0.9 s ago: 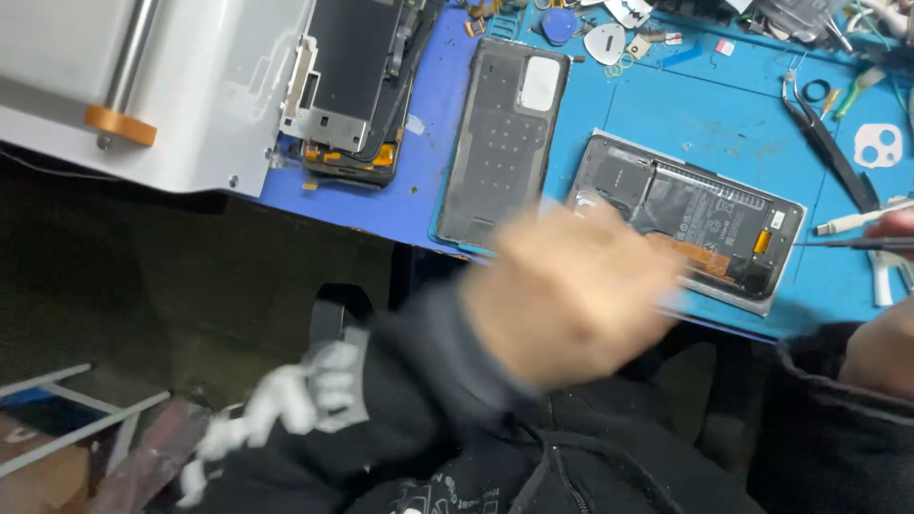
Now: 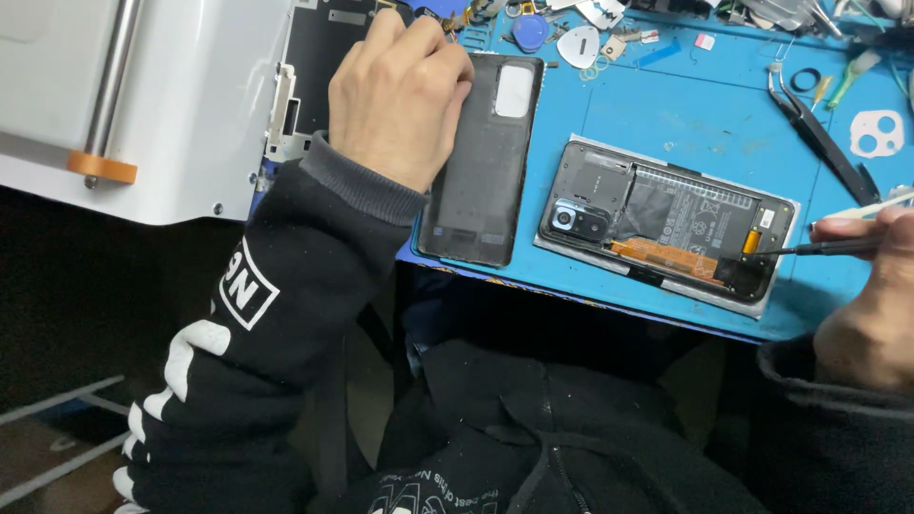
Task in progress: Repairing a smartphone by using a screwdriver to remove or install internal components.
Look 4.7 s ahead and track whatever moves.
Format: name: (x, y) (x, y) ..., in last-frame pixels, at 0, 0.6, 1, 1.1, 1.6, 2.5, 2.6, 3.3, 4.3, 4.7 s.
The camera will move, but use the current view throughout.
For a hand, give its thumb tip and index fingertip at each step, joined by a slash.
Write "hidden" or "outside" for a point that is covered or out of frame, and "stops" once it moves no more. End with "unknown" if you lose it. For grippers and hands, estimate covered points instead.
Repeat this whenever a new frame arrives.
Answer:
dark precision screwdriver with silver cap: (845, 247) (864, 250) (716, 171) (722, 168) (687, 176) (658, 184) (648, 193) (630, 193) (618, 203) (606, 183)
left hand: (461, 84)/(459, 78) (491, 127)/(475, 128) (570, 203)/(576, 190) (576, 203)/(574, 191) (575, 207)/(569, 200) (573, 196)/(568, 197) (569, 194)/(566, 199) (573, 232)/(570, 210) (557, 241)/(554, 206) (647, 309)/(671, 255)
right hand: (907, 249)/(859, 251) outside/(880, 243) (685, 163)/(832, 119) (680, 160)/(835, 125) (650, 167)/(757, 138) (616, 177)/(736, 148) (605, 187)/(713, 166) (606, 190)/(673, 170) (601, 201)/(652, 182) (641, 179)/(669, 151)

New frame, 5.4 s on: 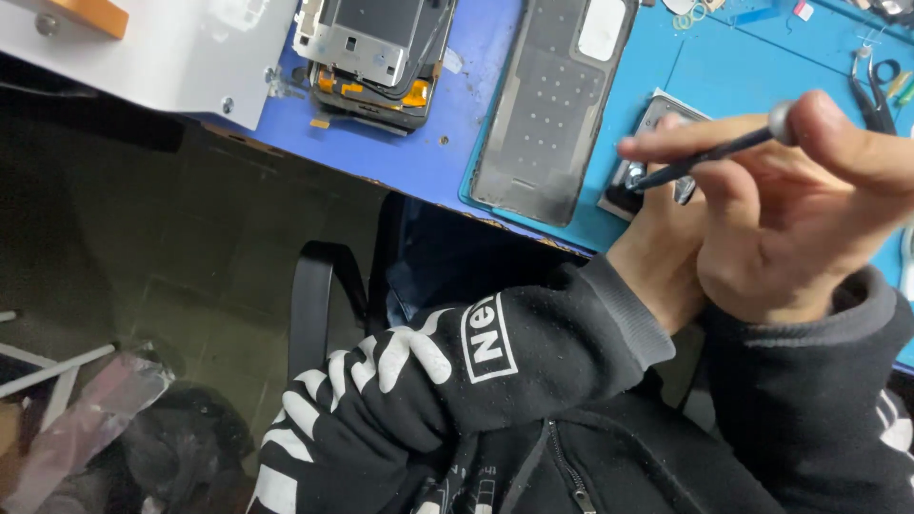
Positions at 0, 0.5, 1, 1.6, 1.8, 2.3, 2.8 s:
dark precision screwdriver with silver cap: (710, 154) (707, 162) (703, 170) (793, 175) outside outside outside
left hand: (712, 261)/(751, 209) (579, 218)/(596, 183) (639, 226)/(665, 183) (757, 238)/(806, 184) (750, 251)/(821, 193) (670, 397)/(651, 380) (649, 343)/(692, 327)
right hand: (697, 172)/(814, 130) (712, 173)/(813, 135) (707, 164)/(813, 135) (751, 178)/(830, 165) outside outside outside

